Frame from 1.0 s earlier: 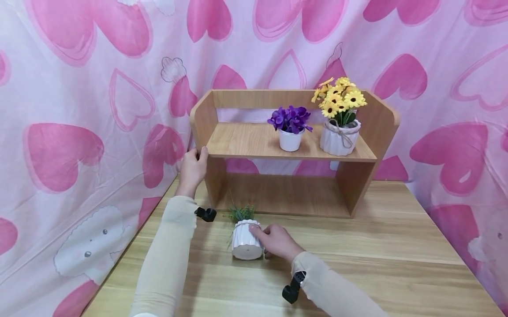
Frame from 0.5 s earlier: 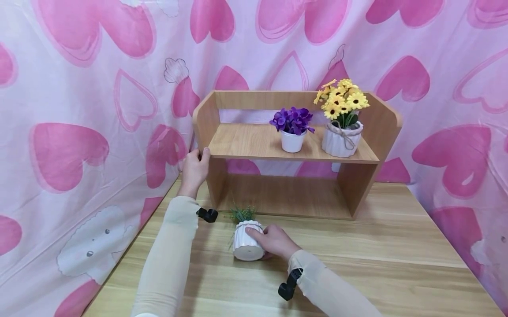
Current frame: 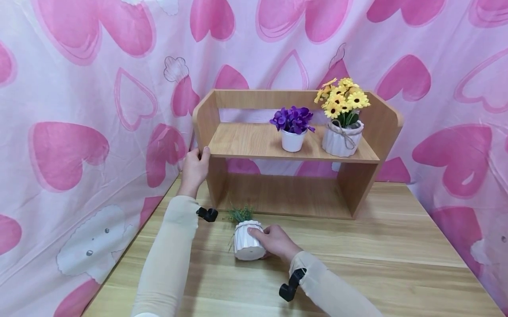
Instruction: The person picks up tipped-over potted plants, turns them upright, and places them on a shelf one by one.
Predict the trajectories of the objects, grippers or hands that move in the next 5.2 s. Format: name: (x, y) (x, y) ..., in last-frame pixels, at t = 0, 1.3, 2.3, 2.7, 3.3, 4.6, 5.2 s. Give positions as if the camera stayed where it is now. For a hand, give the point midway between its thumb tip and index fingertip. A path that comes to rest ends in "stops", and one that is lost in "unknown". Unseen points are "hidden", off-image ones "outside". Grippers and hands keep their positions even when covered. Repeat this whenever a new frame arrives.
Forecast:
white ribbed pot with green grass and small orange flowers: (249, 239) (253, 236) (257, 239) (257, 238) (257, 238) (264, 213) (260, 190)
right hand: (252, 238) (260, 235) (263, 239) (260, 236) (258, 236) (267, 208) (262, 183)

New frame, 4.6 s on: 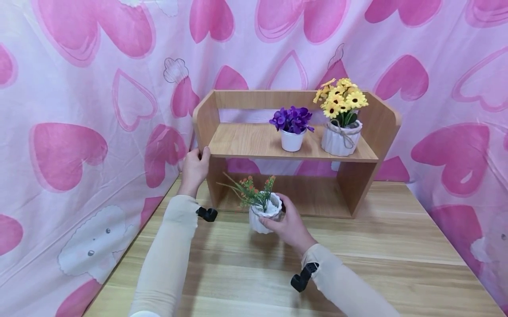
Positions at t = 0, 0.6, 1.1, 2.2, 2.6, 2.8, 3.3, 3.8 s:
white ribbed pot with green grass and small orange flowers: (264, 212) (260, 189) (255, 173) (252, 143) (249, 138) (248, 136) (244, 133) (245, 132)
right hand: (267, 208) (262, 183) (256, 166) (252, 135) (253, 131) stops

